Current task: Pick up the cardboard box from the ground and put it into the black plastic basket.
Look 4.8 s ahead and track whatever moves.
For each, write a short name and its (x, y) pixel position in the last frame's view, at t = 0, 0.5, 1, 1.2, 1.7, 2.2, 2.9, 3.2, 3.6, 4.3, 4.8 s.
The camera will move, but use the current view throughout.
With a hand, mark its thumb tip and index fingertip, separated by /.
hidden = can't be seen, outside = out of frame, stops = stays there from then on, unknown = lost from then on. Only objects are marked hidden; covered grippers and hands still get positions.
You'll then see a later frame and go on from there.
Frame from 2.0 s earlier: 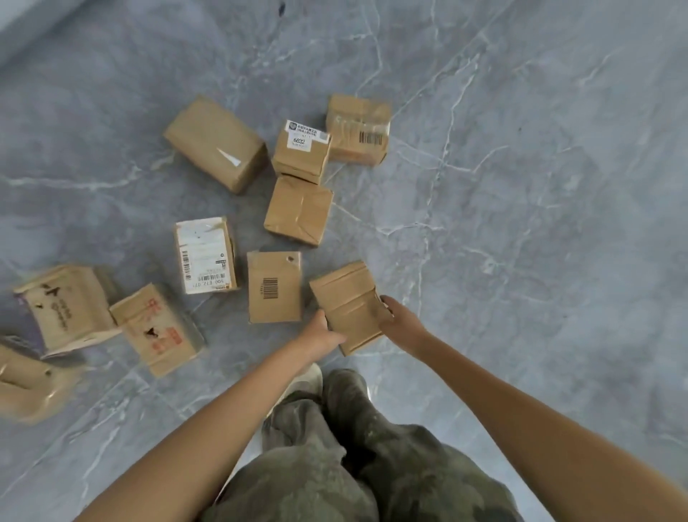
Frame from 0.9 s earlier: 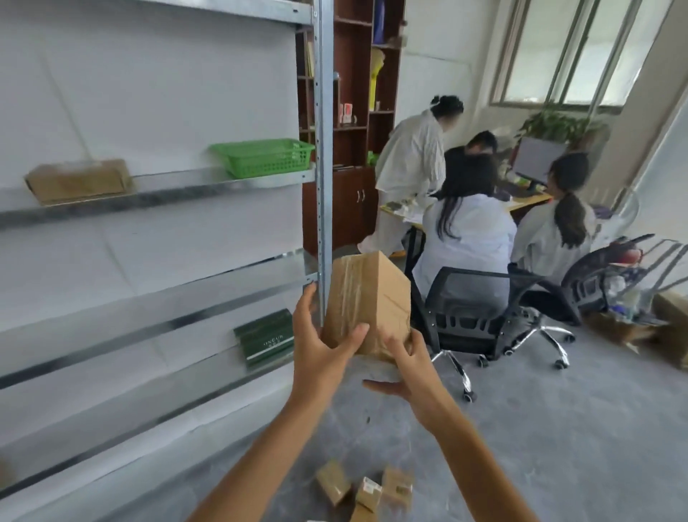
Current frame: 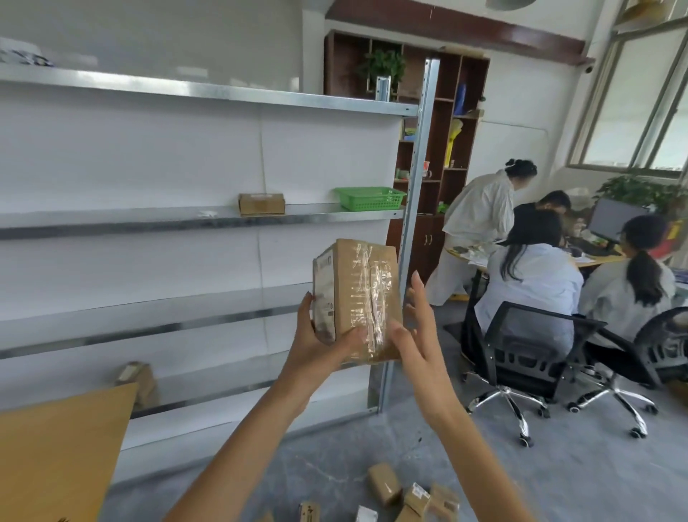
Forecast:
cardboard box with large white shipping label: (357, 300) (242, 400) hidden hidden hidden hidden hidden hidden outside outside outside
left hand: (373, 327)/(329, 285) (206, 427)/(195, 361) outside unknown
right hand: (390, 320)/(408, 273) (298, 415)/(339, 338) outside unknown

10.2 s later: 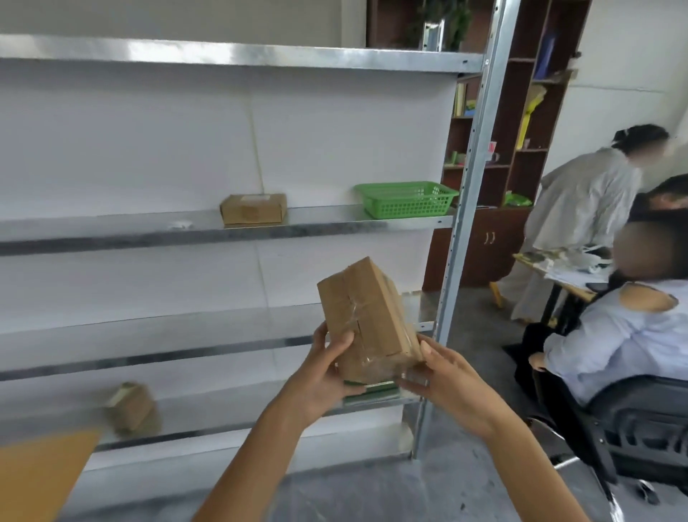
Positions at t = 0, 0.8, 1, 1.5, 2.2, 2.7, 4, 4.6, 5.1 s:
plain cardboard box with small hole: (369, 322) outside outside hidden hidden hidden hidden outside outside
left hand: (361, 337)/(352, 315) outside/(67, 519) outside unknown
right hand: (415, 343)/(398, 337) outside unknown

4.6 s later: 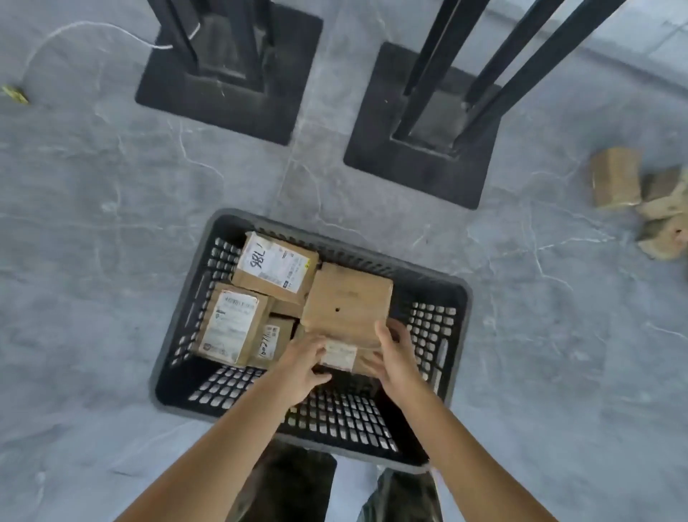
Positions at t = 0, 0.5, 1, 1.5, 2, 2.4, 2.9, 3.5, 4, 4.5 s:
plain cardboard box with small hole: (346, 305) (349, 295) (375, 300) stops
left hand: (325, 342)/(327, 335) (326, 323)/(329, 311) (392, 290)/(394, 282) unknown
right hand: (373, 320)/(381, 318) (375, 310)/(391, 307) (461, 274)/(444, 273) unknown

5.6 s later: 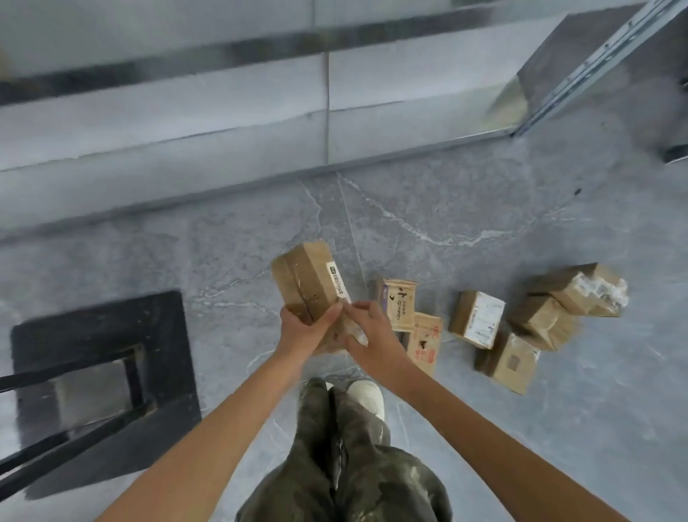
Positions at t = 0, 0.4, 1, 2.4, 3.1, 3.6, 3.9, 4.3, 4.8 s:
narrow taped cardboard box with label: (313, 293) hidden hidden hidden hidden hidden outside outside outside

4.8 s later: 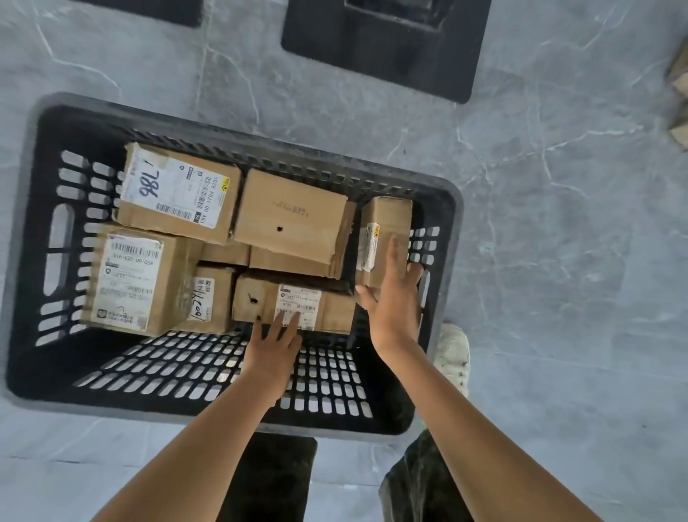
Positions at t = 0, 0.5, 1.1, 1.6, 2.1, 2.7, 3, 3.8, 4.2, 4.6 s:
left hand: (275, 372)/(301, 327) (322, 325)/(353, 282) (291, 323)/(327, 284) (304, 369)/(314, 351) (328, 348)/(323, 344) (298, 346)/(341, 317) (308, 343)/(324, 328) (311, 304)/(306, 321) unknown
right hand: (359, 285)/(396, 234) (355, 288)/(396, 232) (353, 296)/(377, 235) (381, 289)/(379, 225) (372, 310)/(350, 267) (381, 306)/(361, 272) (383, 307)/(356, 268) (388, 290)/(379, 253) unknown

